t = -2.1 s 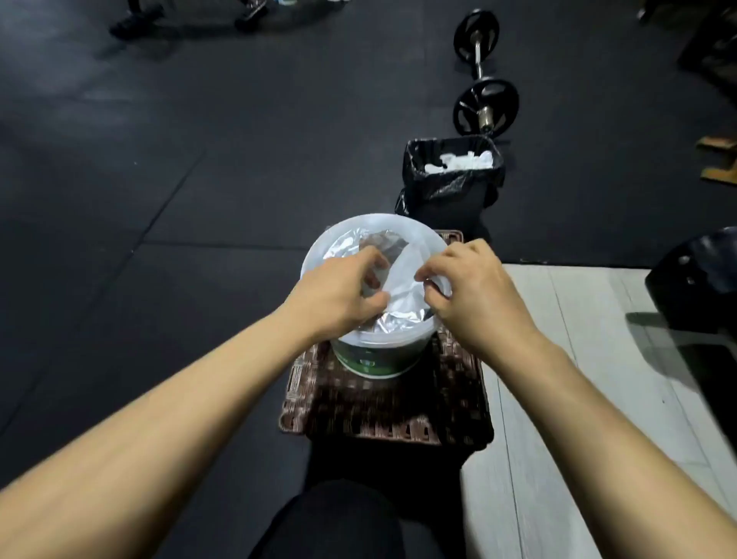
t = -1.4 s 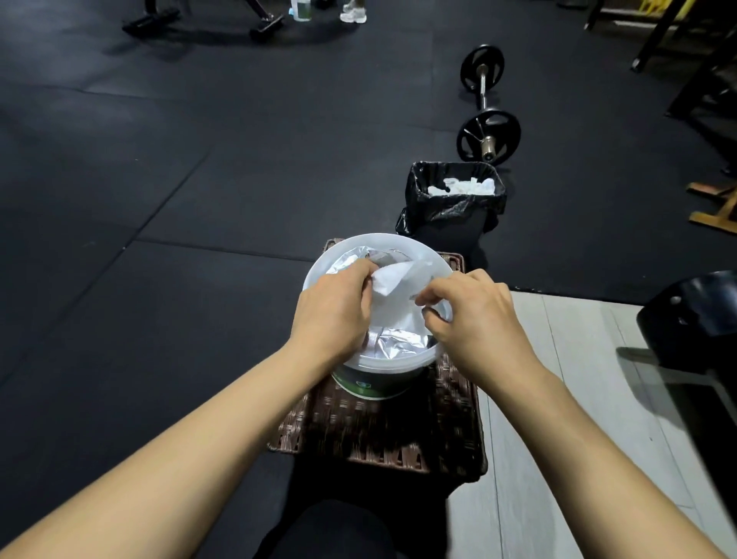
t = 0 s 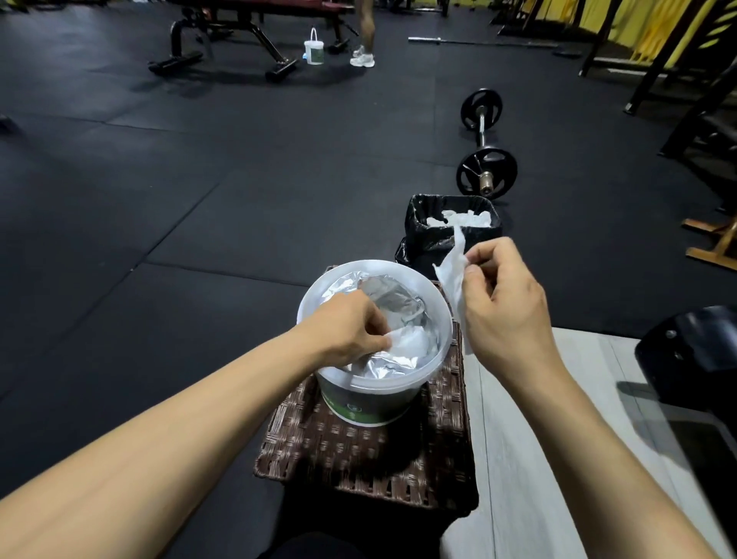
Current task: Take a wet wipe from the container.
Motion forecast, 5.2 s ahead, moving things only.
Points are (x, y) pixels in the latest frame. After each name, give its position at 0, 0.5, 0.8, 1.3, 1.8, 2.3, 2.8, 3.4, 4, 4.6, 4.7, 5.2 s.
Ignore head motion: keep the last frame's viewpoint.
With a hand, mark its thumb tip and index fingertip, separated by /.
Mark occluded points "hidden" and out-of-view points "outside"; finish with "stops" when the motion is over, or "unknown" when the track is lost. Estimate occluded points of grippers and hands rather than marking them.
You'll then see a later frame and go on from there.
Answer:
white wet wipe: (454, 277) (438, 299) (400, 310) (482, 306) (438, 280) (426, 301) (436, 307) (433, 320) (436, 318) (453, 318) (467, 304) outside
left hand: (389, 337)/(382, 348) (387, 293)/(366, 301) (376, 270)/(361, 291) (381, 266)/(401, 269) (387, 250)/(363, 273) (407, 223)/(413, 254) (410, 275)/(420, 265) (376, 313)/(406, 319) (411, 314)/(418, 311) (417, 311)/(419, 311) (426, 306)/(426, 302) (557, 186)/(534, 178)
right hand: (474, 266)/(465, 264) (459, 288)/(452, 286) (404, 324)/(406, 309) (480, 280)/(498, 323) (460, 255)/(444, 261) (459, 273)/(451, 276) (456, 282)/(439, 280) (492, 282)/(476, 302) (443, 318)/(441, 298) (477, 309)/(471, 298) (492, 299)/(486, 286) outside

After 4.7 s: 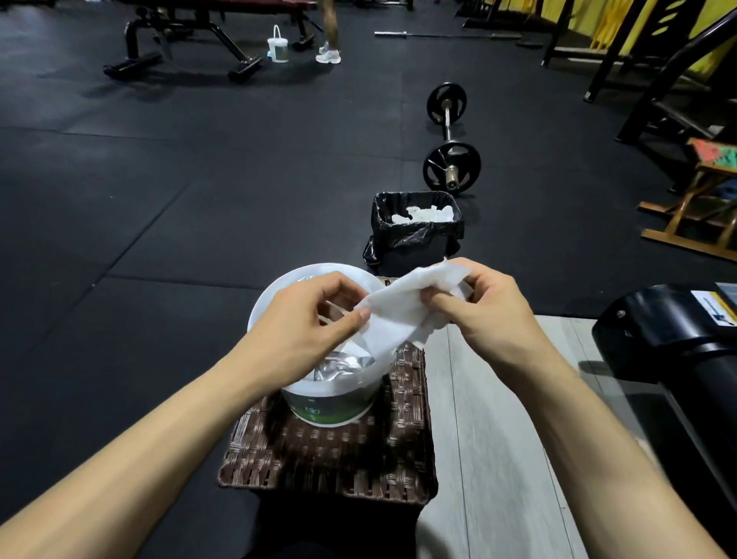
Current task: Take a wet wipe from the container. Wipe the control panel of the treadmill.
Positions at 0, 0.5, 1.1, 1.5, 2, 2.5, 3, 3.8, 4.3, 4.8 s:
white wet wipe: (405, 305) (605, 170) hidden hidden hidden hidden hidden hidden hidden hidden
left hand: (366, 310)/(367, 306) (415, 208)/(421, 193) unknown
right hand: (429, 299)/(422, 286) (621, 176)/(629, 147) unknown

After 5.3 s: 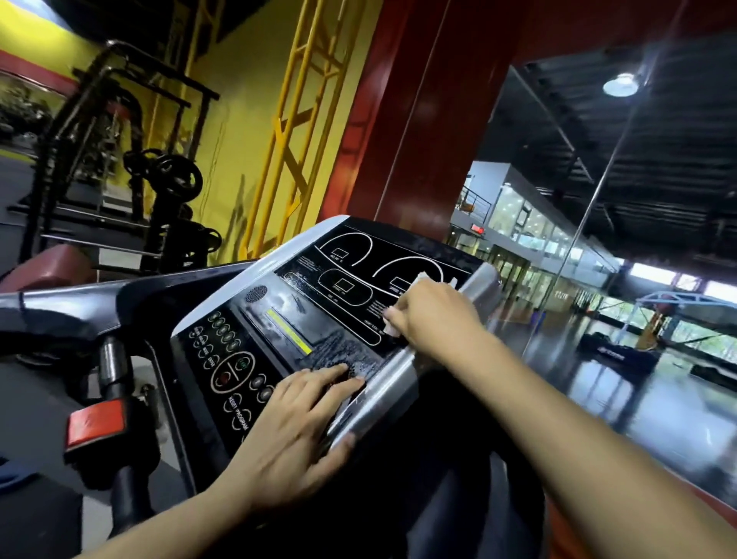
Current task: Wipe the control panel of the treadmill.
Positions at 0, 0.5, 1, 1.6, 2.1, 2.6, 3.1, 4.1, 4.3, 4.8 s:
white wet wipe: (403, 302) (410, 245) (461, 268) (347, 275) (377, 278) (410, 280) (390, 315) (303, 332) (344, 292) (331, 325)
left hand: (353, 432)/(363, 383) (353, 431)/(359, 381) (353, 431)/(360, 383) (353, 430)/(359, 382) (353, 427)/(359, 381) (353, 428)/(359, 382) (351, 429)/(357, 383) (303, 493)/(309, 415) stops
right hand: (389, 311)/(402, 323) (426, 253)/(417, 254) (479, 272)/(464, 266) (357, 293)/(347, 292) unknown

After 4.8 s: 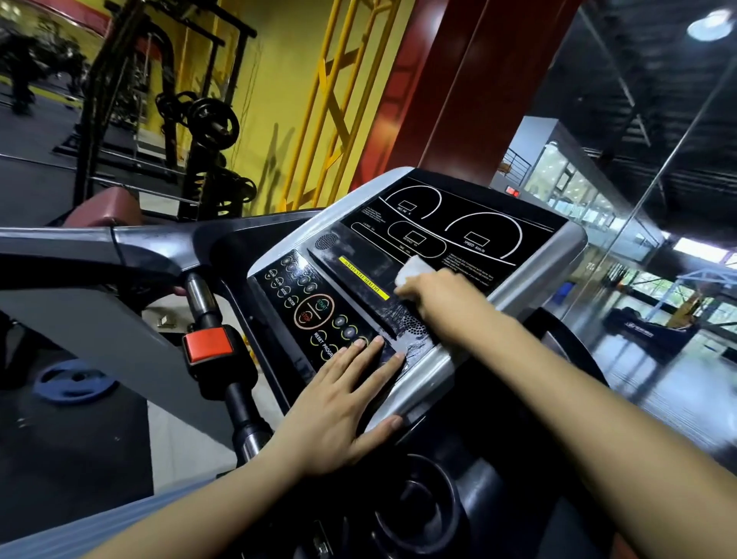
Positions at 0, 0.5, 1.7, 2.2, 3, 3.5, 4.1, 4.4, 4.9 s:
white wet wipe: (411, 273) (407, 303) (347, 293) (402, 279) (416, 293) (390, 359) (325, 335) (308, 320) (334, 307)
left hand: (400, 416)/(400, 350) (401, 415)/(399, 351) (398, 421)/(363, 363) (397, 420)/(369, 351) (398, 421)/(371, 351) (388, 424)/(366, 357) (292, 453)/(301, 381) (290, 454)/(300, 385) (292, 454)/(301, 388)
right hand: (426, 311)/(401, 303) (425, 358)/(396, 336) (356, 293)/(357, 287) (424, 299)/(407, 297) (426, 315)/(410, 307) (378, 389)/(376, 382) (326, 369)/(316, 360) (315, 346)/(304, 342) (341, 331)/(334, 326)

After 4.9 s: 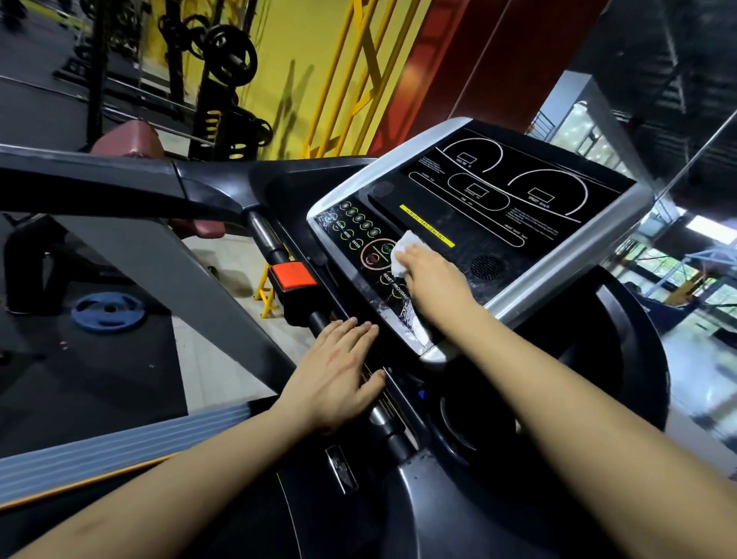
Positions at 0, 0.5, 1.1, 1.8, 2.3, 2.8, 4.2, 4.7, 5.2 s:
white wet wipe: (404, 251) (411, 316) (466, 294) (537, 275) (589, 230) (620, 208) (498, 333) (339, 288) (296, 252)
left hand: (384, 369)/(377, 320) (383, 369)/(379, 324) (403, 375)/(405, 328) (441, 359)/(432, 330) (500, 352)/(489, 309) (517, 323)/(546, 282) (404, 376)/(416, 349) (339, 395)/(341, 335) (341, 404)/(339, 334)
right hand: (410, 274)/(401, 269) (408, 345)/(398, 331) (461, 317)/(459, 311) (541, 314)/(525, 286) (590, 252)/(574, 243) (623, 236)/(610, 214) (520, 345)/(506, 323) (357, 290)/(337, 277) (300, 257)/(298, 272)

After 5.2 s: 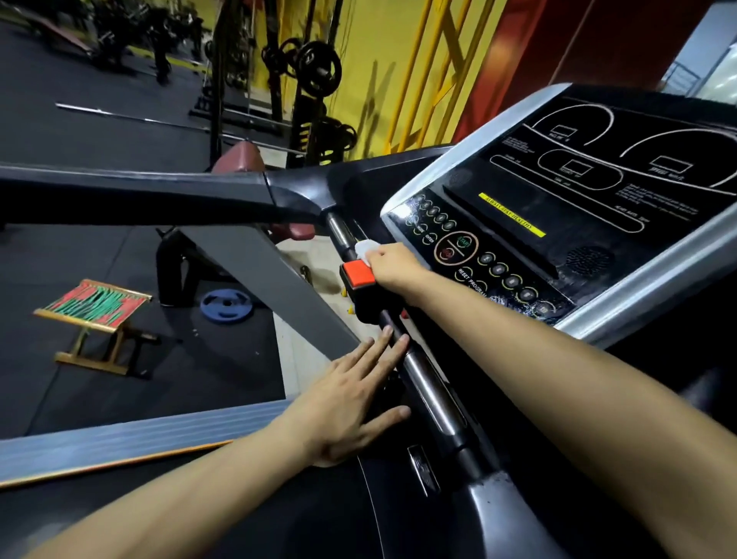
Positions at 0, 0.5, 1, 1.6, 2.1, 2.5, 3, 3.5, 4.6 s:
white wet wipe: (366, 249) (347, 264) (361, 271) (377, 278) (381, 319) (381, 322) (389, 311) (428, 368) (443, 411)
left hand: (408, 407)/(406, 333) (409, 416)/(404, 337) (406, 415)/(393, 351) (410, 423)/(404, 337) (395, 411)/(406, 351) (386, 430)/(404, 366) (390, 442)/(407, 366) (361, 402)/(381, 343) (337, 373)/(399, 324)
right hand: (369, 254)/(368, 269) (353, 272)/(338, 266) (342, 317)/(353, 316) (387, 280)/(386, 285) (383, 315)/(381, 322) (377, 319)/(373, 316) (396, 324)/(382, 331) (447, 386)/(419, 381) (462, 460)/(429, 434)

